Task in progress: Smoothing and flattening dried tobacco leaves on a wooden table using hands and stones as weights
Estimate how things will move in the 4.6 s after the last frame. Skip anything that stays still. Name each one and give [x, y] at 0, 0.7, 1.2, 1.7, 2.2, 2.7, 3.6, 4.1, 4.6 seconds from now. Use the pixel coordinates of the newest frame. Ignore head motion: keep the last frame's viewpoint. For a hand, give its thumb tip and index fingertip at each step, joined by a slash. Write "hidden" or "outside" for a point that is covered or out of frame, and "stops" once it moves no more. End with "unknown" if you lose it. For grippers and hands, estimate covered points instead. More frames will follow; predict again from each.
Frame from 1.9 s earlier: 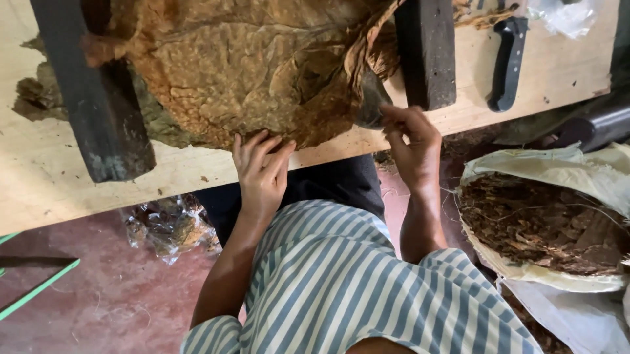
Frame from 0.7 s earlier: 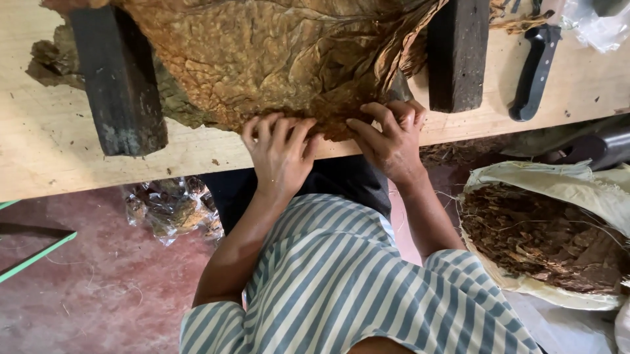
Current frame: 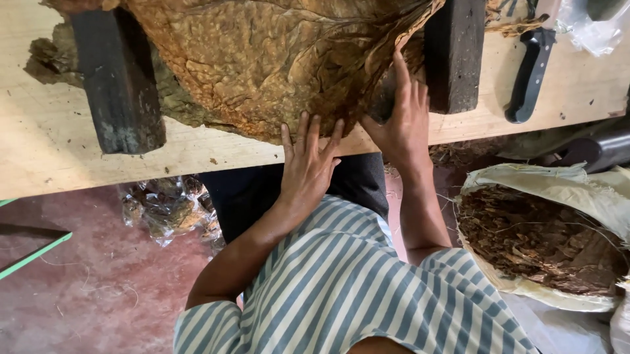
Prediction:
broad golden-brown tobacco leaf: [281, 44] [277, 49] [272, 33] [270, 19] [269, 24] [275, 18] [275, 13] [270, 12] [270, 12]
dark rounded stone: [387, 96] [370, 128] [303, 121] [318, 133] stops
dark brown wooden block: [454, 51] [454, 51] [454, 51] [454, 51] [454, 51] [454, 51] [482, 13] [547, 10] outside
left hand: [338, 158]/[341, 123] [350, 172]/[342, 130] [342, 185]/[338, 147] [355, 90]/[371, 72] [388, 60]/[363, 2] [375, 63]/[357, 8] [409, 76]/outside [401, 79]/outside [396, 69]/[388, 11]
right hand: [358, 113]/[402, 59] [350, 159]/[389, 99] [298, 156]/[295, 104] [415, 57]/[443, 38] [399, 72]/[415, 34] [436, 96]/[440, 86] [438, 81]/[500, 44] [464, 106]/[537, 87] [407, 77]/[450, 48]

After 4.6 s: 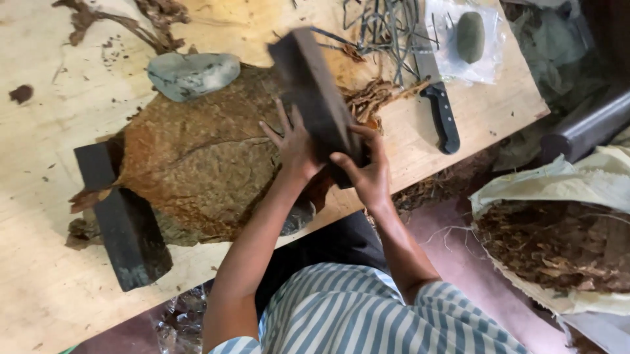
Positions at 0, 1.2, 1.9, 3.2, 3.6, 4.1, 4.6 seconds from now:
broad golden-brown tobacco leaf: [222, 148] [215, 145] [209, 156] [202, 177] [220, 176] [194, 190] [173, 204]
dark brown wooden block: [317, 103] [337, 106] [336, 107] [339, 121] stops
left hand: [336, 145]/[314, 111] [292, 66]/[292, 62] [266, 76]/[272, 70] [133, 207]/[110, 216] [109, 179]/[74, 185] [109, 191]/[89, 188] [64, 215]/[58, 213]
right hand: [332, 154]/[356, 124] [342, 158]/[363, 136] [342, 161]/[358, 138] [314, 201]/[306, 200] [154, 189]/[143, 185] [95, 149]/[90, 151] [51, 190]/[49, 181]

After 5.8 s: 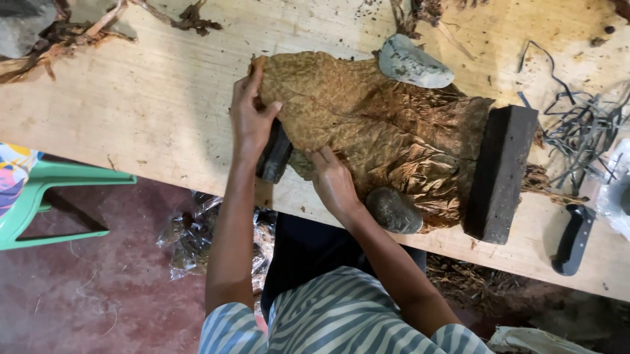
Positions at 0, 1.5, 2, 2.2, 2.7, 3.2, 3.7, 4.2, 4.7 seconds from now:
broad golden-brown tobacco leaf: [369, 123] [385, 125] [387, 132] stops
black wooden block: [276, 143] [277, 140] [283, 122] [246, 79] [303, 85] [289, 86] [282, 100] stops
left hand: [279, 106]/[257, 62] [277, 105]/[246, 68] [299, 138]/[270, 84] [267, 106]/[203, 72] [301, 124]/[300, 90] [290, 116]/[288, 86] [345, 106]/[351, 100] [342, 70]/[347, 70] [339, 70]/[354, 62]
right hand: [321, 170]/[307, 152] [314, 142]/[330, 88] [314, 143]/[330, 91] [313, 143]/[326, 90] [314, 143]/[323, 96] [316, 140]/[327, 98] [324, 200]/[331, 169] stops

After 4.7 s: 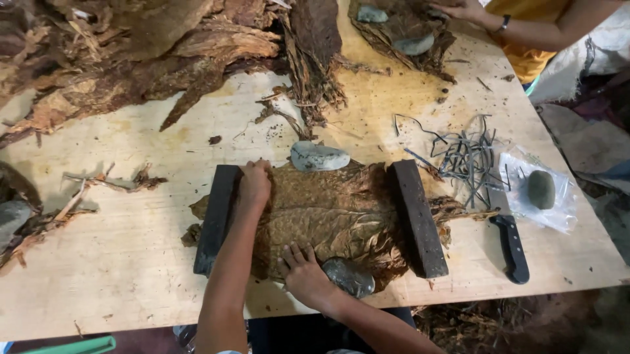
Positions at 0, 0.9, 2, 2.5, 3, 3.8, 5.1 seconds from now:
dark brown tobacco leaf bunch: [317, 44] [317, 44] [349, 29] [368, 65] stops
long folded tobacco leaf bunch: [295, 49] [295, 49] [295, 49] [299, 39] [299, 39] [320, 27] [319, 133]
left hand: [259, 179]/[269, 169] [284, 192]/[277, 178] [286, 190]/[278, 176] [288, 190]/[280, 177] [289, 191]/[281, 177] [287, 188]/[279, 176] [354, 157]/[371, 158]
right hand: [283, 288]/[279, 258] [308, 116]/[310, 105] [353, 69]/[354, 66] [322, 104]/[328, 79] [309, 111]/[324, 99] [363, 60]/[362, 53] [382, 259]/[381, 239]

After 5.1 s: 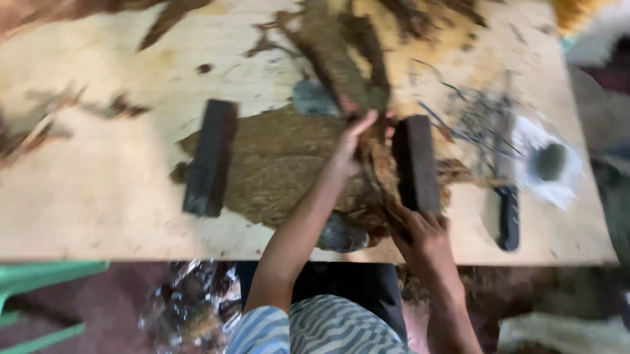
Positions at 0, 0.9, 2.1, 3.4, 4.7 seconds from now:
long folded tobacco leaf bunch: [345, 79] [69, 100] [181, 75] [184, 70] hidden
thin tobacco stem scrap: [276, 47] [276, 47] [283, 48] [338, 46] [536, 312]
left hand: [374, 112]/[392, 114] [100, 77]/[82, 75] [202, 136]/[160, 114] [207, 134]/[160, 116] [308, 164]/[307, 151]
right hand: [391, 228]/[395, 208] [364, 229]/[361, 214] [295, 62]/[289, 37] outside [549, 318]/[548, 308]

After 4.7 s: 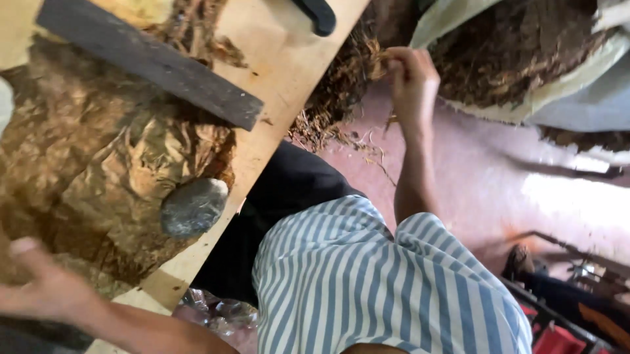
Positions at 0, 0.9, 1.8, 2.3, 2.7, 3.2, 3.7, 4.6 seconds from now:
long folded tobacco leaf bunch: hidden outside outside outside outside [12, 325] [36, 317] [35, 319]
short tobacco stem piece: hidden hidden hidden hidden hidden outside outside [143, 332]
left hand: [42, 229]/[9, 228] [138, 195]/[96, 181] [106, 262]/[84, 255] [98, 345]/outside outside outside outside outside
right hand: [396, 61]/[388, 55] [324, 86]/[325, 69] [175, 222]/[174, 217] [170, 259]/[167, 259] [193, 332]/[189, 337] outside outside [171, 320]/[159, 316]

